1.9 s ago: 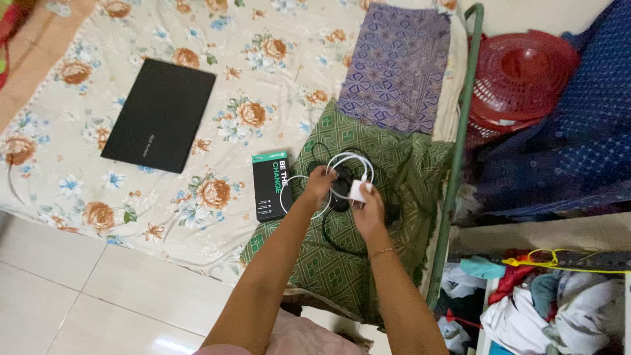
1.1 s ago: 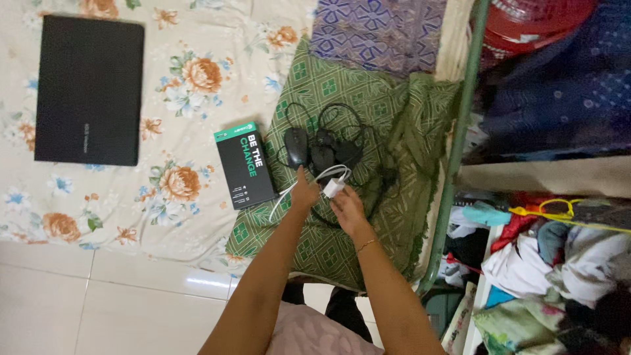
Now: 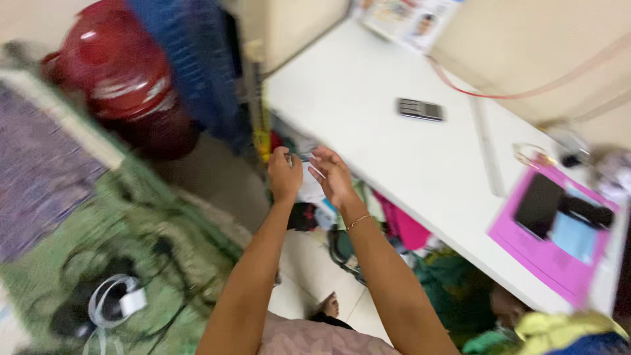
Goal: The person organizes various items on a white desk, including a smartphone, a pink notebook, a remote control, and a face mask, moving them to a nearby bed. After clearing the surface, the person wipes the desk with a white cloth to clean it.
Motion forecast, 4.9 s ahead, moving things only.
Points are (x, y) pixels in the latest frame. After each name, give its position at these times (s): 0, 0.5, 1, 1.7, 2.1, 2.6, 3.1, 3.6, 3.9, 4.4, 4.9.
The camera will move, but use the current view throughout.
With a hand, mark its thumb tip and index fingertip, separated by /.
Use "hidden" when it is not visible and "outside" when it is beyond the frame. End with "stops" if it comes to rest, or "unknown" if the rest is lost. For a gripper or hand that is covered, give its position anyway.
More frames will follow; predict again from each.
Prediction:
clear plastic ruler: (486, 146) (486, 146) (494, 103) (489, 104) (492, 106) (432, 137) (321, 153) (169, 206) (154, 224) (162, 253) (153, 251)
left hand: (294, 155)/(287, 150) (447, 135)/(443, 128) (479, 139)/(481, 132) (480, 144)/(473, 135) (491, 127)/(488, 132) (413, 159)/(415, 160) (296, 189)/(300, 185) (168, 256)/(167, 255) (167, 273)/(163, 270) (179, 276)/(173, 273) (159, 269)/(150, 272)
right hand: (319, 160)/(318, 148) (473, 146)/(474, 135) (499, 149)/(508, 145) (487, 153)/(488, 152) (490, 136)/(483, 138) (457, 149)/(458, 147) (330, 151)/(331, 146) (170, 205)/(173, 198) (147, 224)/(149, 218) (161, 265)/(165, 254) (165, 262)/(166, 249)

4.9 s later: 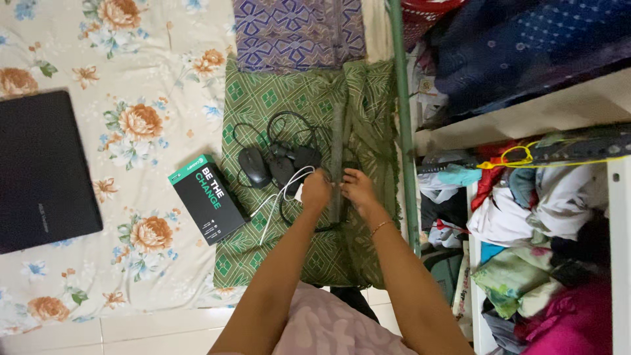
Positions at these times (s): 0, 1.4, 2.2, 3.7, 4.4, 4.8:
left hand: (334, 185)/(325, 180) (566, 239)/(579, 232) outside outside outside outside
right hand: (342, 184)/(345, 170) (584, 265)/(603, 253) outside outside outside outside

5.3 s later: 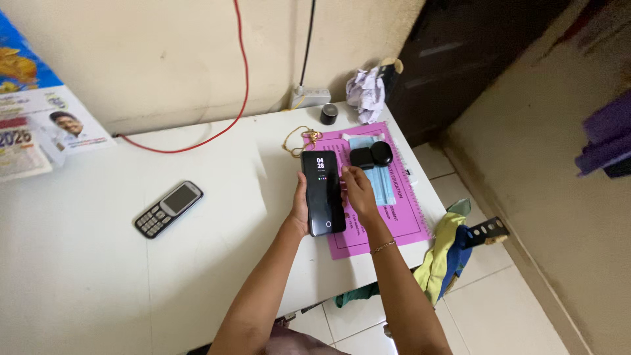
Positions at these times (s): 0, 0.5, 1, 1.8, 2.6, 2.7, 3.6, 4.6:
black smartphone: (323, 192) (285, 233) outside outside outside outside outside outside
left hand: (294, 171)/(342, 184) (248, 215)/(300, 210) outside outside outside outside outside outside
right hand: (344, 169)/(340, 171) (303, 197)/(291, 197) outside outside outside outside outside outside

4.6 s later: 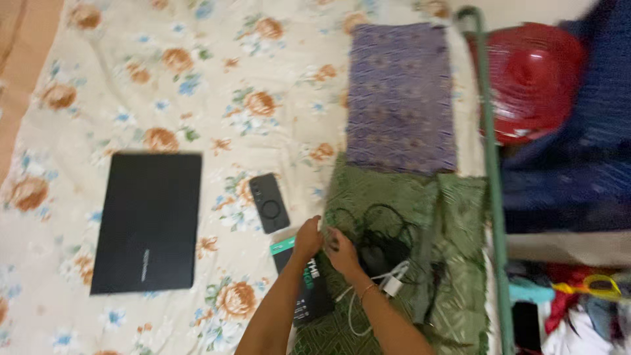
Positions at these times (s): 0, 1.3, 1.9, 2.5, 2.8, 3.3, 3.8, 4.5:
left hand: (319, 232)/(318, 216) outside outside outside outside outside outside outside
right hand: (326, 248)/(327, 229) outside outside outside outside outside outside outside

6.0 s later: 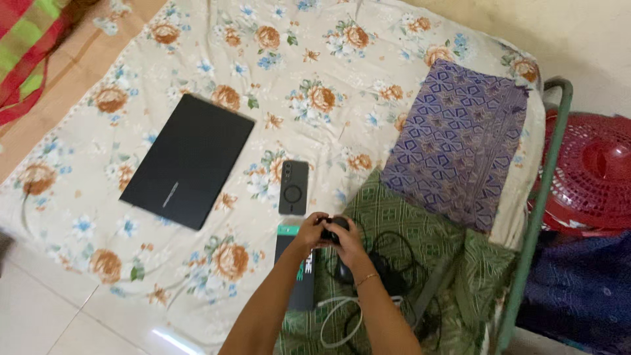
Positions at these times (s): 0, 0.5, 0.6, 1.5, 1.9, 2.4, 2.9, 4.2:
square black earbud case: (324, 227) (332, 197) (330, 192) (328, 186) (328, 186) (328, 186) hidden hidden
round black earbud case: (339, 227) (347, 199) (347, 197) (347, 198) (347, 198) (347, 198) hidden hidden
left hand: (326, 220)/(329, 216) (330, 201)/(326, 197) (329, 197)/(322, 188) (341, 234)/(343, 221) (421, 302)/(426, 298) outside outside outside
right hand: (328, 223)/(334, 218) (342, 201)/(353, 201) (345, 196)/(351, 197) (363, 244)/(370, 234) (437, 332)/(442, 322) outside outside outside

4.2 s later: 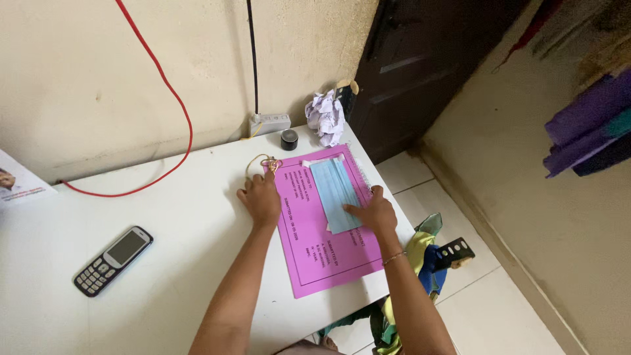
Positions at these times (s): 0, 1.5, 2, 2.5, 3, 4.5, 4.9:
pink spiral notebook: (327, 221) (386, 156) (321, 194) (360, 236) outside hidden hidden
blue face mask: (336, 194) (290, 199) (283, 200) (274, 203) (274, 203) hidden hidden
gold chain: (262, 166) (270, 189) (270, 189) (270, 189) hidden hidden hidden
left hand: (269, 183)/(270, 178) (290, 171)/(291, 171) (283, 185)/(275, 173) (330, 213)/(325, 200) outside unknown
right hand: (344, 209)/(374, 190) (435, 152)/(432, 139) (366, 178)/(367, 167) (427, 240)/(432, 226) outside unknown

